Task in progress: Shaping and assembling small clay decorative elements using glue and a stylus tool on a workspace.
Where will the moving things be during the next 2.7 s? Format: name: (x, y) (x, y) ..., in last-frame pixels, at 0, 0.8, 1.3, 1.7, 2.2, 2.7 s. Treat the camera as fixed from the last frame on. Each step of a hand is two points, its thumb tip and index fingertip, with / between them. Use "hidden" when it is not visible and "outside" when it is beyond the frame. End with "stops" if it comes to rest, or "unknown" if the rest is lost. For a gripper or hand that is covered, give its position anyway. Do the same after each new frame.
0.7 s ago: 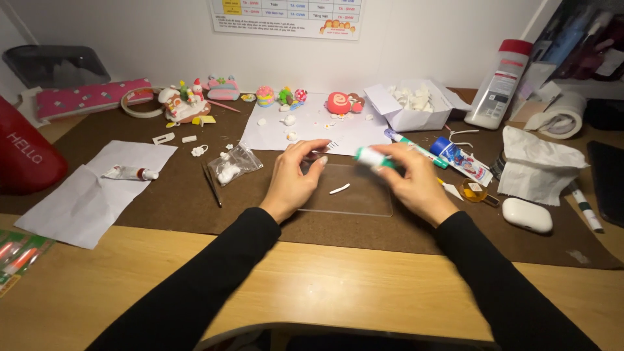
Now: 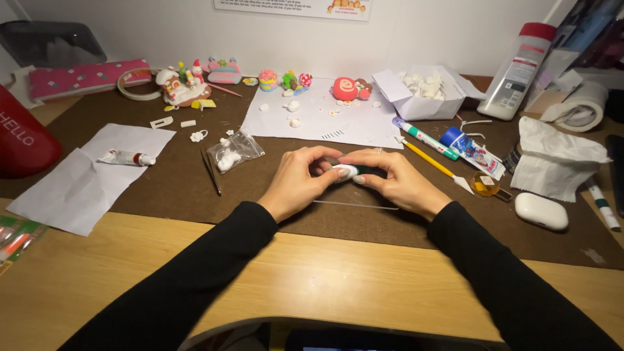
green and white marker: (353, 172) (347, 177) (344, 170) (346, 175) (342, 166) (345, 157)
left hand: (343, 172)/(340, 157) (342, 182)/(346, 170) (336, 168)/(342, 157) (342, 181)/(349, 170) (335, 161)/(340, 155) (345, 150)/(347, 153)
right hand: (354, 179)/(340, 161) (367, 195)/(343, 168) (360, 181)/(338, 154) (378, 208)/(344, 166) (371, 187)/(336, 149) (369, 162)/(346, 139)

